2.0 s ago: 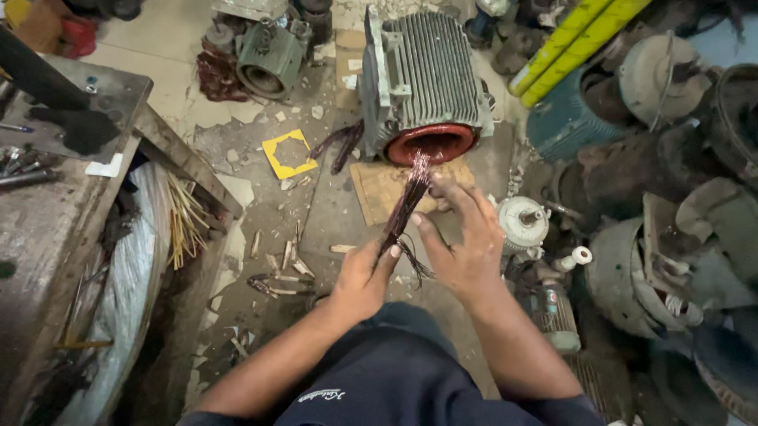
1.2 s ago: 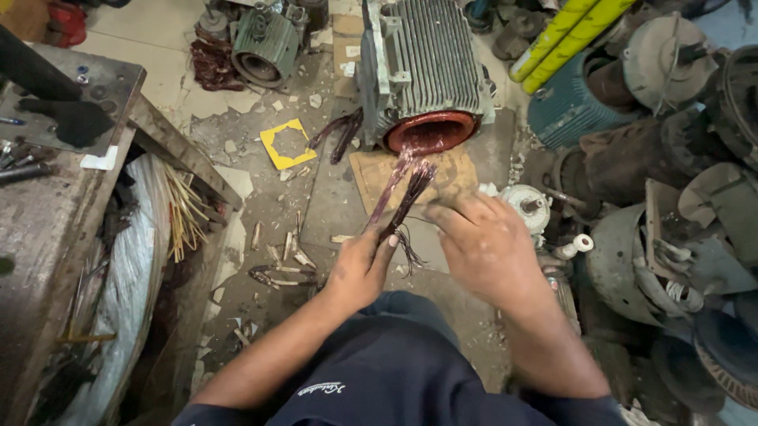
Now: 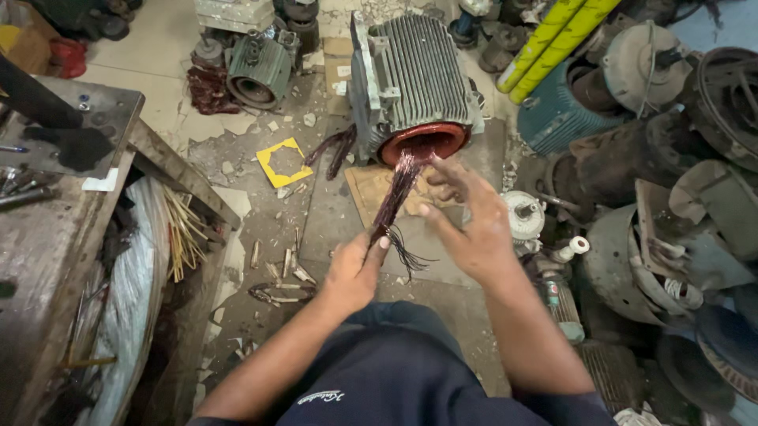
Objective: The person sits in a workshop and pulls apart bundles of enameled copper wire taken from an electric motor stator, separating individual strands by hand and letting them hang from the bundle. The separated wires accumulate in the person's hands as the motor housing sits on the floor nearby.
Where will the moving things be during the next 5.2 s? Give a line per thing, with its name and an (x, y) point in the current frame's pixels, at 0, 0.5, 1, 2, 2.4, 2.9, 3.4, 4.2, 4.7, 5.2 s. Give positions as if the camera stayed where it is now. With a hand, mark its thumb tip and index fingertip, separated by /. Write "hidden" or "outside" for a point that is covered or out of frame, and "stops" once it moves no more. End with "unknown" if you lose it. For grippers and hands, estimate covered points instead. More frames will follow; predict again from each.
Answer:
right hand: (424, 209)/(440, 166) (446, 229)/(435, 210) (433, 263)/(422, 249) (436, 219)/(435, 205) (429, 263)/(414, 250) (422, 202)/(432, 162) (435, 204)/(439, 182) (424, 221)/(435, 166) (429, 219)/(428, 201) (439, 269)/(419, 250)

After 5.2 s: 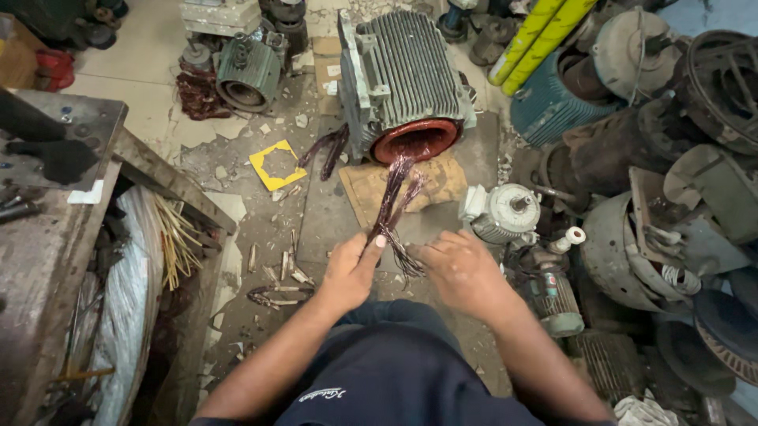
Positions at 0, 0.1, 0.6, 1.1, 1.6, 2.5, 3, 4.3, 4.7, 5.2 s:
bundle of enameled copper wire: (384, 221) (384, 222) (383, 220) (389, 224) (397, 229) (392, 222) (387, 223) (374, 230) (373, 232) (368, 233)
left hand: (381, 239)/(375, 248) (379, 241)/(375, 249) (385, 237)/(379, 244) (389, 245)/(387, 233) (397, 249)/(396, 243) (392, 240)/(390, 243) (389, 242)/(389, 236) (375, 252)/(375, 237) (380, 247)/(379, 243) (372, 248)/(370, 240)
right hand: (431, 268)/(411, 249) (427, 265)/(416, 249) (447, 245)/(432, 224) (440, 216)/(453, 172) (435, 211)/(443, 179) (426, 268)/(419, 254) (433, 211)/(442, 164) (415, 269)/(414, 256) (409, 225)/(412, 177) (435, 241)/(417, 225)

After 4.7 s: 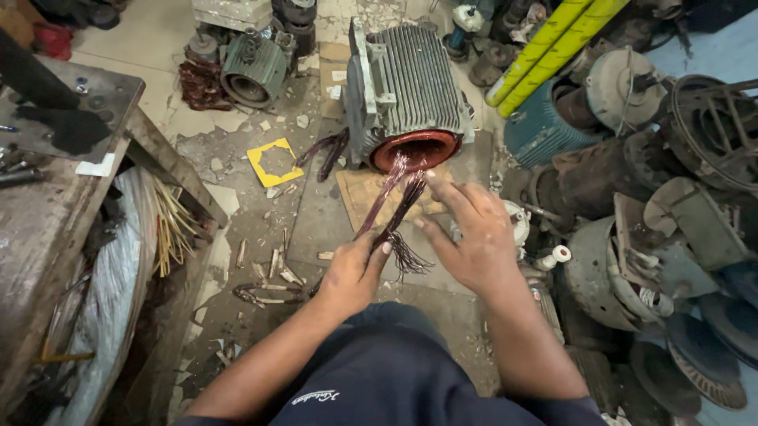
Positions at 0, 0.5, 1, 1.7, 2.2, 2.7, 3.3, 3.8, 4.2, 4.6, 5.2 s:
left hand: (387, 244)/(385, 241) (379, 245)/(376, 238) (371, 239)/(365, 251) (376, 241)/(376, 233) (369, 237)/(371, 236) (381, 238)/(383, 228) (384, 242)/(381, 244) (388, 240)/(386, 227) (386, 237)/(388, 228) (389, 239)/(389, 229) (384, 240)/(382, 240)
right hand: (422, 222)/(431, 176) (444, 241)/(429, 224) (421, 252)/(424, 240) (427, 216)/(439, 201) (426, 266)/(411, 248) (417, 211)/(431, 166) (424, 265)/(413, 247) (432, 209)/(446, 161) (430, 216)/(439, 183) (441, 212)/(453, 197) (439, 258)/(425, 235)

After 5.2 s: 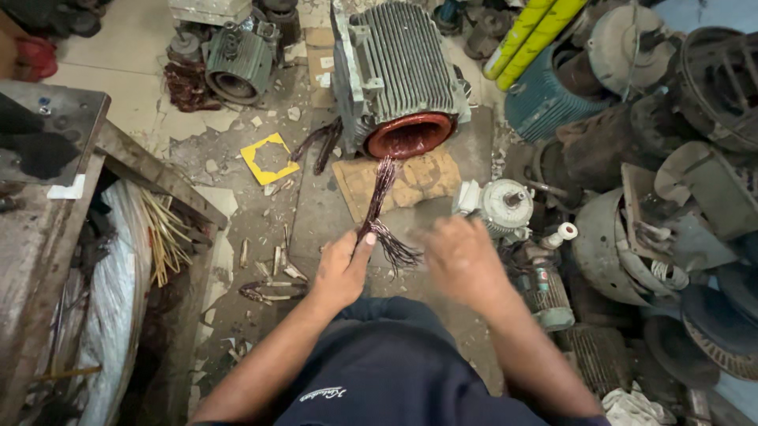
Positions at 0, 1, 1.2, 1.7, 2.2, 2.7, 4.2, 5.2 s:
bundle of enameled copper wire: (372, 220) (378, 225) (378, 224) (374, 226) (372, 223) (372, 226) (369, 229) (384, 252)
left hand: (371, 238)/(370, 237) (378, 241)/(381, 234) (378, 240)/(379, 240) (375, 243)/(374, 238) (373, 243)/(368, 242) (375, 244)/(373, 228) (370, 248)/(371, 239) (379, 263)/(394, 264)
right hand: (428, 253)/(412, 230) (416, 206)/(424, 165) (416, 206)/(429, 159) (427, 221)/(431, 209) (425, 263)/(412, 243) (424, 214)/(427, 176) (413, 221)/(424, 176) (429, 212)/(434, 197)

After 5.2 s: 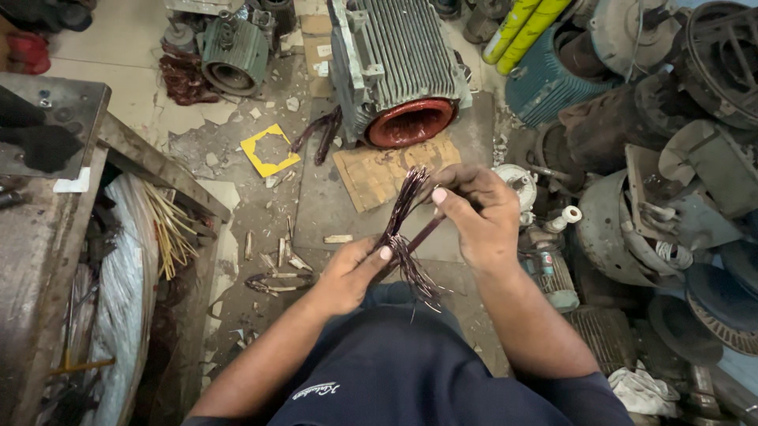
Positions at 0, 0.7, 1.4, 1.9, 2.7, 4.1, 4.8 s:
bundle of enameled copper wire: (393, 237) (396, 237) (397, 229) (393, 229) (386, 210) (394, 216) (395, 224)
left hand: (388, 249)/(402, 249) (393, 254)/(393, 254) (393, 245)/(385, 253) (393, 244)/(390, 244) (385, 225)/(375, 239) (387, 231)/(377, 247) (387, 232)/(393, 245)
right hand: (438, 195)/(442, 180) (446, 197)/(451, 195) (449, 195)/(442, 184) (446, 216)/(443, 208) (434, 261)/(430, 245) (431, 194)/(438, 156) (450, 195)/(444, 190)

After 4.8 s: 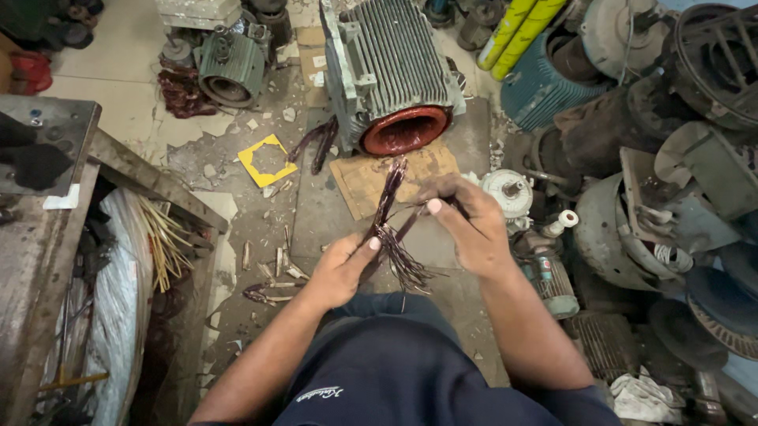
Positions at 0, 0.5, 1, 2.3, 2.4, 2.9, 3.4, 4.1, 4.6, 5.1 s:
right hand: (434, 204)/(429, 200) (427, 219)/(425, 208) (426, 256)/(426, 249) (415, 215)/(422, 180) (407, 209)/(412, 187) (411, 206)/(414, 198) (423, 206)/(415, 198) (415, 202)/(420, 172) (413, 204)/(425, 185) (416, 202)/(438, 172)

